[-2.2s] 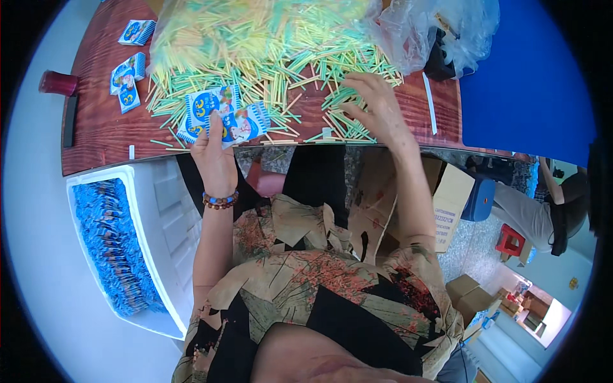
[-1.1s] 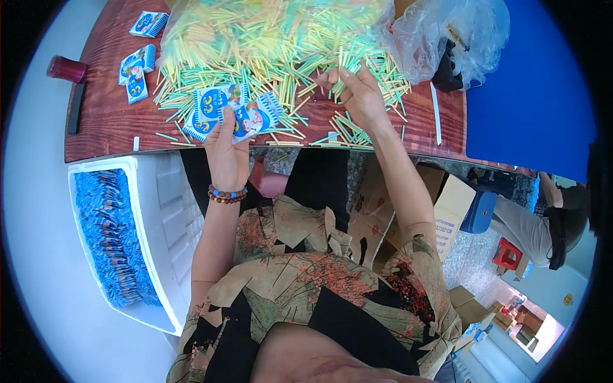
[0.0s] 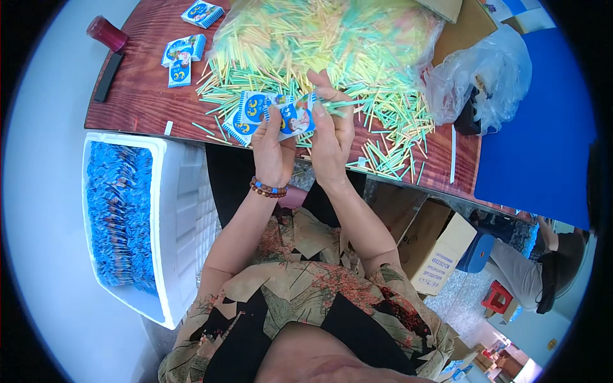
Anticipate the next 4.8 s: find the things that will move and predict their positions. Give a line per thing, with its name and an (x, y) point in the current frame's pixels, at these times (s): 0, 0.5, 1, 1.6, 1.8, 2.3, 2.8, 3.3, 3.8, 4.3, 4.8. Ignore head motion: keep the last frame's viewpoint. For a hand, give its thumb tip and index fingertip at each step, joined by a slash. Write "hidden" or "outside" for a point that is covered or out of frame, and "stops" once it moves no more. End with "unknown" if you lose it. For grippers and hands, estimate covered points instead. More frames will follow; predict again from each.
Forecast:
blue and white candy packet: (295, 117) (275, 95) (220, 86) (181, 69) (178, 74) stops
blue and white candy packet: (261, 106) (261, 106) (261, 106) (261, 106) (261, 106) (262, 101) (275, 117) (283, 129) (296, 129) (288, 127) (291, 128)
left hand: (269, 109)/(284, 104) (254, 98)/(272, 86) (207, 93)/(221, 78) (198, 115)/(188, 108) (242, 117)/(224, 108) (251, 108)/(238, 108) (260, 113)/(262, 106) (261, 120)/(264, 117) (269, 116)/(282, 119) (265, 120)/(273, 118) (268, 121)/(275, 119)
right hand: (322, 103)/(318, 89) (296, 86)/(288, 58) (238, 88)/(240, 67) (184, 51)/(188, 44) (195, 41)/(196, 32) (292, 95)/(294, 82) (292, 115)/(299, 120) (298, 123)/(301, 127) (309, 146)/(308, 130) (416, 138)/(412, 123) (406, 129)/(403, 119)

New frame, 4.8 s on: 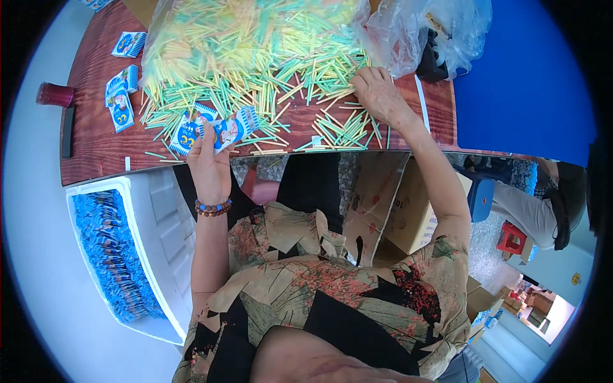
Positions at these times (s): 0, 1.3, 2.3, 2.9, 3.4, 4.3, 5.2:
blue and white candy packet: (231, 129) (222, 130) (221, 110) (220, 105) (206, 90) (119, 113) (121, 120)
bunch of green and yellow candy sticks: hidden (284, 71) (254, 83) (238, 82) hidden hidden hidden
left hand: (207, 130)/(213, 125) (198, 130)/(205, 128) (202, 112)/(215, 110) (204, 106)/(216, 100) (192, 101)/(206, 84) (150, 142)/(141, 137) (169, 130)/(166, 134)
right hand: (362, 92)/(355, 82) (277, 75)/(275, 74) (257, 71)/(248, 70) (233, 75)/(222, 69) (216, 74)/(214, 42) (125, 96)/(124, 85) (209, 102)/(208, 95)

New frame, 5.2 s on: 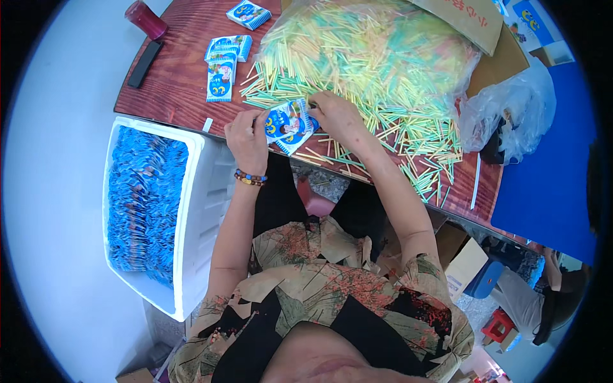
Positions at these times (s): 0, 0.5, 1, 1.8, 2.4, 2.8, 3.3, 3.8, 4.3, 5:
blue and white candy packet: (286, 121) (295, 110) (302, 122) (303, 134) (325, 144) (328, 143) (327, 143) (327, 140) (327, 138) (328, 126)
bunch of green and yellow candy sticks: hidden hidden hidden hidden hidden hidden hidden (424, 118) (430, 114) (383, 112)
left hand: (268, 114)/(263, 117) (272, 106)/(272, 104) (288, 120)/(289, 113) (284, 129)/(290, 125) (296, 136)/(307, 133) (300, 135)/(309, 135) (298, 135)/(306, 134) (299, 135)/(308, 135) (298, 132)/(309, 134) (299, 123)/(312, 125)
right hand: (315, 108)/(313, 101) (314, 92)/(313, 90) (317, 122)/(316, 121) (332, 134)/(334, 132) (402, 142)/(403, 135) (416, 137)/(420, 120) (422, 131)/(420, 122) (417, 119)/(410, 113) (423, 110)/(412, 106) (392, 107)/(382, 96)

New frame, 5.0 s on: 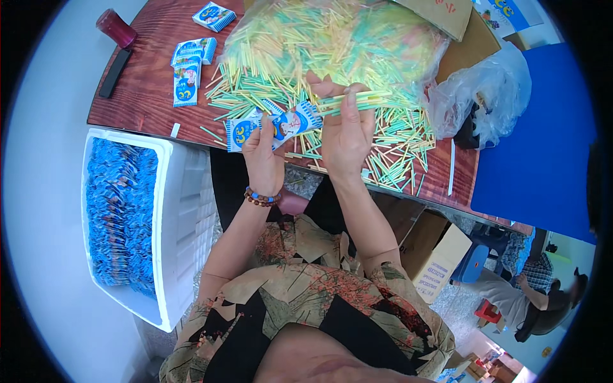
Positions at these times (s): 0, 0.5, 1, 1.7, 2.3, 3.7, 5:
blue and white candy packet: (292, 122) (285, 119) (229, 93) (187, 88) stops
blue and white candy packet: (245, 132) (245, 132) (245, 132) (245, 132) (250, 122) (309, 135) (312, 140)
bunch of green and yellow candy sticks: (345, 102) (310, 102) hidden hidden hidden hidden hidden
left hand: (263, 121)/(277, 123) (260, 115)/(272, 112) (216, 104)/(229, 87) (218, 117)/(204, 111) (246, 123)/(235, 124) (277, 126)/(285, 124) (286, 127)/(295, 129)
right hand: (354, 96)/(343, 86) (318, 96)/(303, 85) (238, 103)/(240, 83) (194, 74)/(198, 56) (276, 112)/(279, 103) (324, 148)/(323, 133) (398, 124)/(395, 115)

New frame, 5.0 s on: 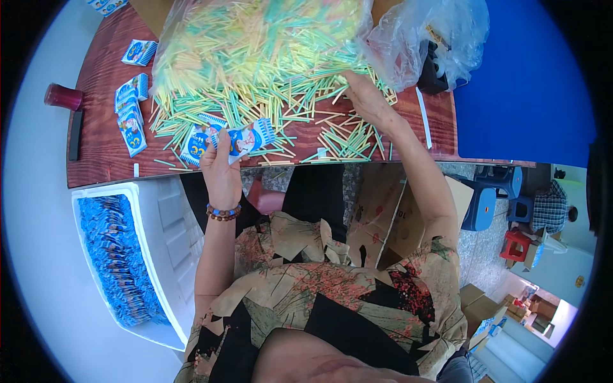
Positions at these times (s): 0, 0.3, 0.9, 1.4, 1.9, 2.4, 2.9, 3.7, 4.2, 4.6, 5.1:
blue and white candy packet: (244, 140) (241, 140) (244, 142) (243, 140) (250, 132) (251, 121) (247, 122) (244, 108) (242, 106) (233, 105) (173, 121)
bunch of green and yellow candy sticks: hidden hidden (348, 85) (338, 83) (319, 88) (295, 98) (275, 106) hidden hidden hidden hidden
left hand: (221, 135)/(231, 133) (219, 136)/(227, 134) (220, 138)/(229, 135) (217, 137)/(226, 135) (222, 130)/(232, 131) (221, 124)/(236, 124) (218, 124)/(229, 120) (222, 110)/(231, 105) (218, 111)/(229, 102) (212, 116)/(223, 101) (162, 133)/(165, 120)
right hand: (346, 89)/(340, 81) (367, 89)/(362, 82) (355, 91)/(351, 82) (332, 82)/(329, 76) (331, 74)/(323, 69) (307, 89)/(299, 82) (281, 97)/(274, 89) (303, 52)/(278, 37) (249, 91)/(245, 57) (236, 110)/(237, 86) (170, 118)/(170, 112)

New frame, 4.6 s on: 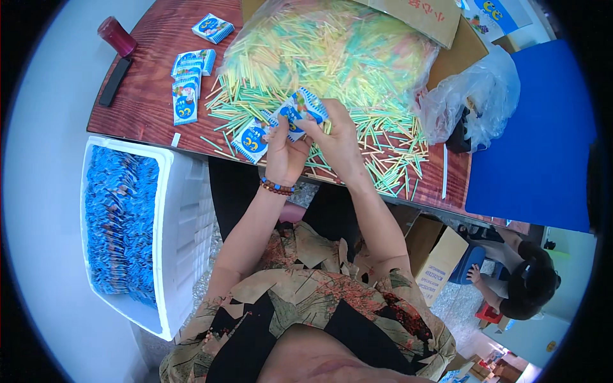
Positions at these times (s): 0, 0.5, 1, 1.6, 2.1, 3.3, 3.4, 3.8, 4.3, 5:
blue and white candy packet: (299, 113) (232, 108) (181, 119) (176, 116) (183, 123) (172, 122) (174, 114) (180, 109) (184, 112) (184, 112)
blue and white candy packet: (253, 140) (253, 140) (253, 140) (253, 140) (253, 140) (253, 140) (253, 140) (253, 140) (260, 134) (261, 131)
left hand: (279, 116)/(291, 106) (225, 113)/(230, 102) (178, 122)/(183, 111) (160, 129)/(171, 114) (167, 127)/(176, 113) (164, 126)/(173, 115) (165, 126)/(170, 116) (196, 123)/(180, 115) (252, 132)/(238, 129) (250, 121)/(251, 118)
right hand: (309, 119)/(315, 98) (242, 102)/(242, 96) (189, 105)/(189, 104) (209, 137)/(216, 131) (193, 82)/(192, 78) (181, 109)/(179, 104) (183, 98)/(180, 89) (198, 79)/(194, 68) (277, 119)/(280, 106) (276, 127)/(277, 125)

